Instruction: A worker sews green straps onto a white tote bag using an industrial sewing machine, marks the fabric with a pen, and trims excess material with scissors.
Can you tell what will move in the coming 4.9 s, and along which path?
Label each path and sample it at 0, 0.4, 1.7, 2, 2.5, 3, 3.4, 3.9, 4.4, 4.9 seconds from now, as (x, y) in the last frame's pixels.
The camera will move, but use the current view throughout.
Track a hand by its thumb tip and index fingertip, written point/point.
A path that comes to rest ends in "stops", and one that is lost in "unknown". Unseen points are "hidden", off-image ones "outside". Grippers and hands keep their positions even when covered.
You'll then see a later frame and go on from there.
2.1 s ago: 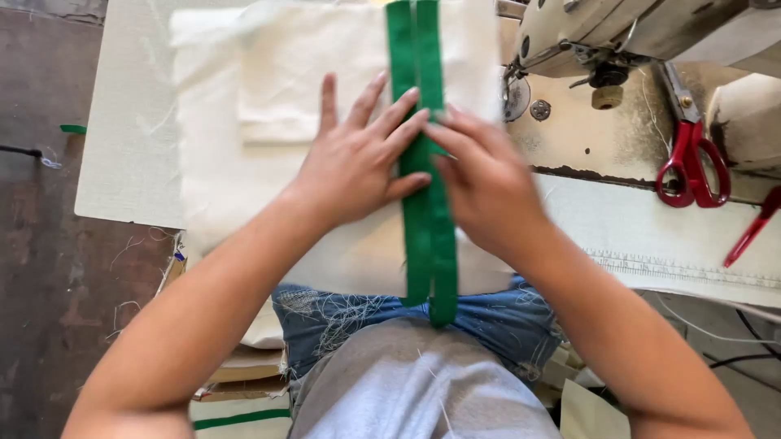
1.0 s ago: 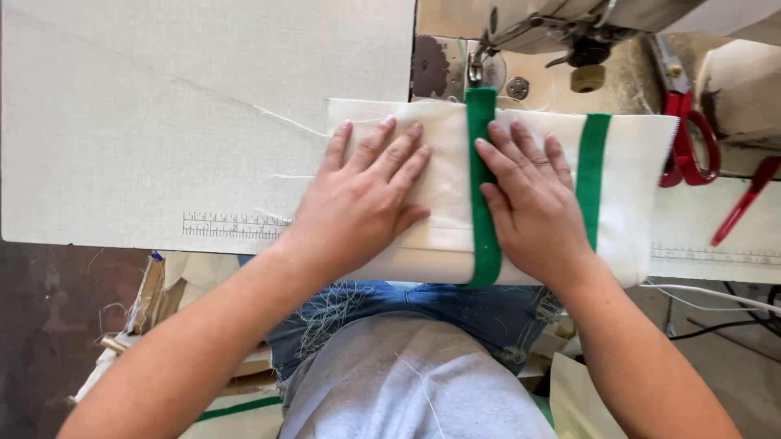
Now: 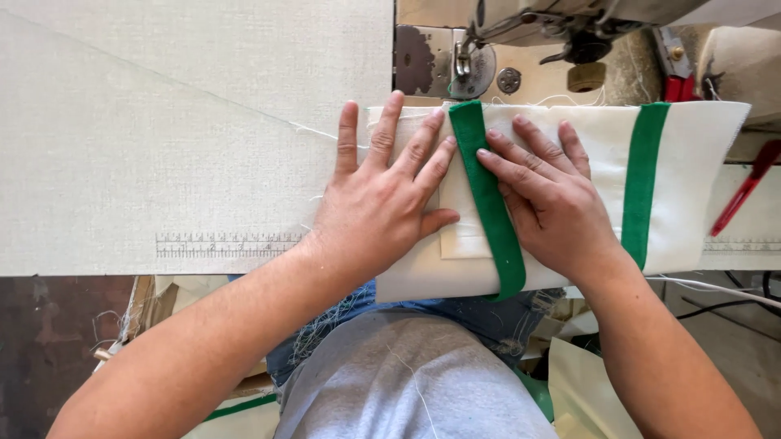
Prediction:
white fabric tote bag panel: (537, 198) (545, 193) (544, 192) (540, 191) (541, 169) (540, 177) (537, 188) (538, 188) (544, 182) (545, 183)
green strap: (488, 201) (475, 199) (450, 194) (448, 193) (447, 173) (446, 180) (440, 188) (440, 187) (447, 184) (444, 196)
left hand: (463, 216)/(451, 134) (460, 225)/(449, 139) (424, 231)/(433, 134) (453, 205)/(443, 132) (452, 168)/(441, 89) (450, 166)/(439, 89) (451, 174)/(445, 98) (453, 168)/(445, 97) (470, 230)/(477, 138) (443, 340)/(433, 349)
right hand: (503, 180)/(482, 155) (485, 193)/(480, 156) (456, 196)/(451, 140) (455, 199)/(451, 137) (455, 161)/(460, 99) (456, 160)/(462, 105) (719, 139)/(740, 123) outside (604, 197)/(611, 172) (492, 242)/(499, 203)

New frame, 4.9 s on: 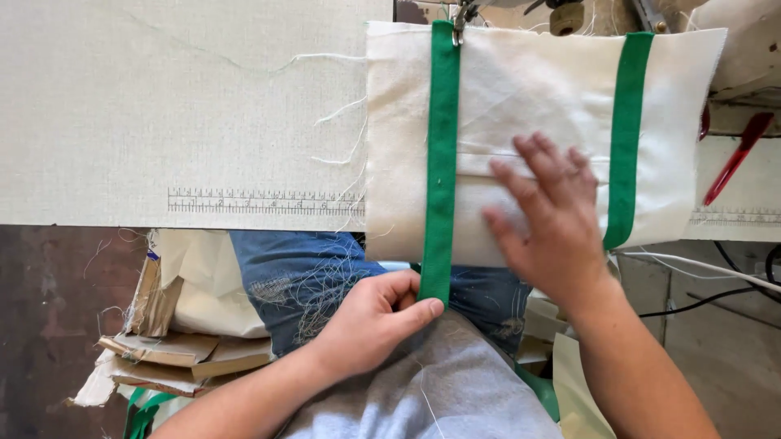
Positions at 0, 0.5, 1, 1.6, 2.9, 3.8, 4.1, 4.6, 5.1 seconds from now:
white fabric tote bag panel: (535, 146) (531, 151) (534, 150) (527, 154) (512, 131) (510, 135) (513, 133) (525, 131) (526, 123)
green strap: (441, 165) (441, 166) (444, 162) (439, 152) (432, 132) (432, 139) (435, 139) (428, 145) (447, 117)
red-handled scissors: (659, 27) (659, 27) (659, 27) (659, 27) hidden (717, 155) (613, 262) (440, 122) (714, 256)
left hand: (439, 304)/(430, 313) (405, 166)/(402, 151) (446, 163)/(435, 117) (448, 165)/(449, 89) outside (431, 14)/(423, 8) outside/(415, 2) outside outside
right hand: (486, 207)/(492, 165) (463, 243)/(432, 229) (452, 242)/(433, 229) (442, 228)/(446, 172) (687, 110)/(702, 109) (683, 178)/(708, 197) (625, 308)/(602, 317) (479, 142)/(431, 193) (667, 289)/(697, 325)

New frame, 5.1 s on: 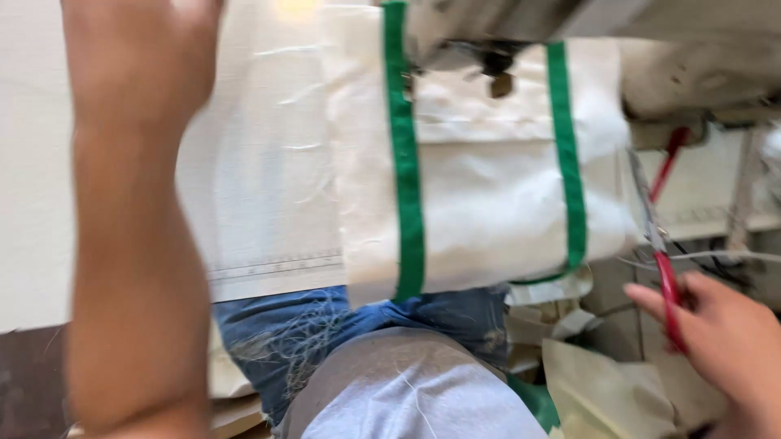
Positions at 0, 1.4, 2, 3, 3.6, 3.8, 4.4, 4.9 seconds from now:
green strap: (405, 165) (395, 208) (426, 223) (467, 181) (406, 191) (407, 189) (404, 174) (399, 170)
red-handled scissors: (660, 254) (638, 154) stops
left hand: (265, 10)/outside (433, 372)/(448, 375) (485, 392)/(476, 409) (386, 266)/(361, 208) (372, 229)/(369, 210) (394, 166)/(399, 137) (414, 205)/(403, 136) (409, 169)/(395, 100)
right hand: (627, 290)/(658, 318) (670, 181)/(690, 170) (486, 247)/(507, 194) (488, 209)/(478, 192) (429, 246)/(405, 235) (427, 250)/(405, 235) (416, 246)/(413, 191) (412, 211)/(405, 154)

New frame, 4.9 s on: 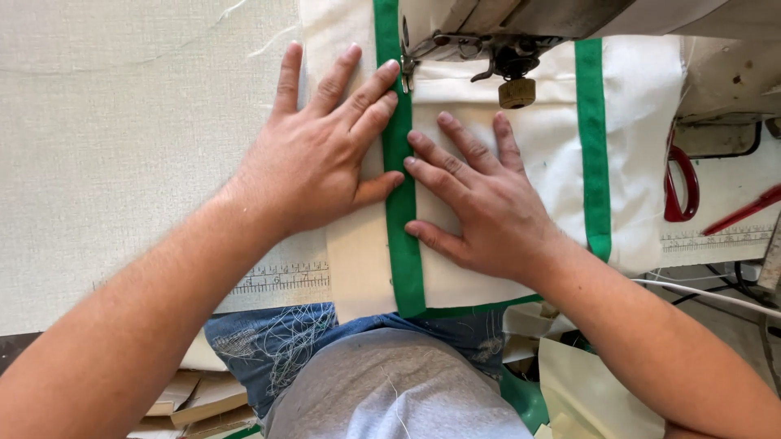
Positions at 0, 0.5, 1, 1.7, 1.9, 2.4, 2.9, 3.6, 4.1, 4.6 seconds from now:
white fabric tote bag panel: (491, 146) (494, 145) (497, 147) (496, 137) (495, 131) (493, 118) (494, 116) (493, 85) (491, 90) (483, 95)
green strap: (398, 171) (399, 176) (402, 182) (404, 164) (404, 156) (403, 153) (405, 155) (400, 116) (400, 117) (396, 110)
left hand: (406, 180)/(395, 93) (399, 369)/(404, 276) (388, 282)/(386, 220) (418, 247)/(407, 175) (417, 223)/(407, 148) (416, 211)/(401, 144) (418, 217)/(403, 139) (413, 125)/(404, 36) (411, 116)/(407, 28) (406, 120)/(405, 30)
right hand: (407, 226)/(403, 160) (449, 271)/(437, 245) (434, 283)/(414, 256) (442, 302)/(421, 268) (440, 278)/(419, 244) (443, 283)/(422, 246) (450, 280)/(425, 250) (445, 200)/(419, 162) unknown

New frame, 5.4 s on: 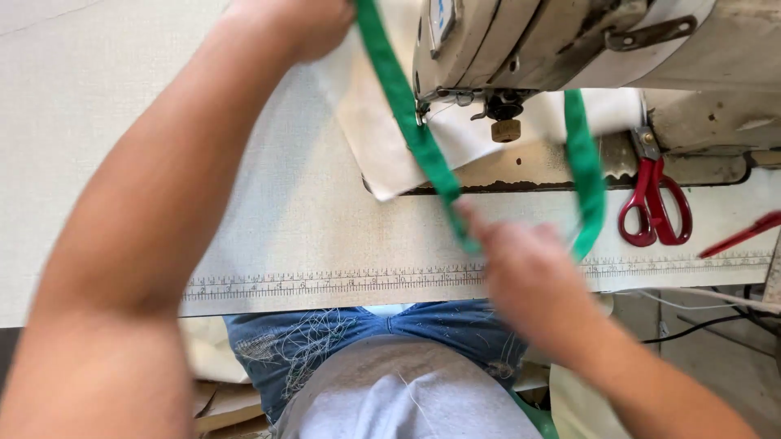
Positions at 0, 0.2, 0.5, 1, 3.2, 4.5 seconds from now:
white fabric tote bag panel: (409, 85) (318, 77) (299, 87) (303, 75) (274, 156) (305, 219)
green strap: (412, 128) (332, 115) (310, 145) (298, 121) (342, 199) (412, 225)
left hand: (317, 18)/(314, 23) (260, 128)/(246, 95) (374, 155)/(363, 85) (404, 170)/(411, 122) (275, 226)/(248, 211) (429, 247)/(423, 152)
right hand: (504, 236)/(466, 207) (594, 174)/(580, 125) (479, 142)/(453, 112) (447, 169)/(447, 129) (707, 187)/(740, 172) (727, 165)/(757, 148)

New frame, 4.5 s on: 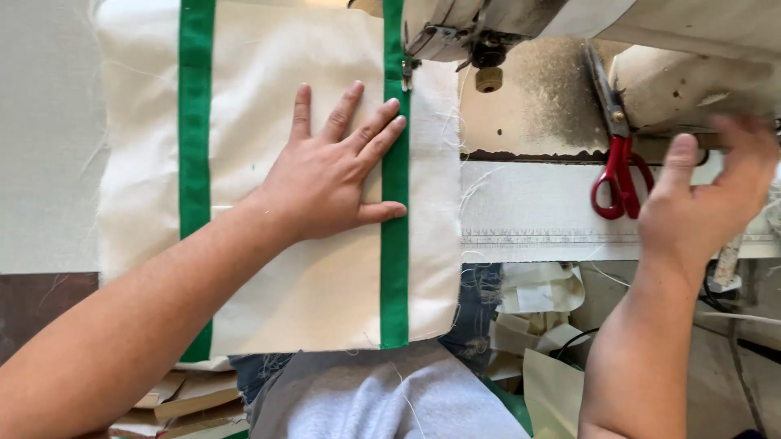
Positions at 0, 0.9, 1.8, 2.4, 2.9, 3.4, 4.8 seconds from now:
white fabric tote bag panel: (287, 177) (287, 157) (282, 96) (284, 101) (285, 77) (277, 46) outside
green strap: (395, 189) (400, 175) (394, 121) (392, 119) (395, 102) (394, 70) outside
left hand: (411, 211)/(407, 116) (403, 268)/(403, 197) (404, 203)/(399, 110) (404, 216)/(399, 123) (408, 198)/(399, 110) (407, 139)/(399, 50) (410, 67)/outside
right hand: (689, 135)/(715, 118) (426, 278)/(418, 236) (411, 204)/(410, 149) (428, 259)/(413, 216) (428, 246)/(414, 198) (428, 192)/(413, 143) unknown

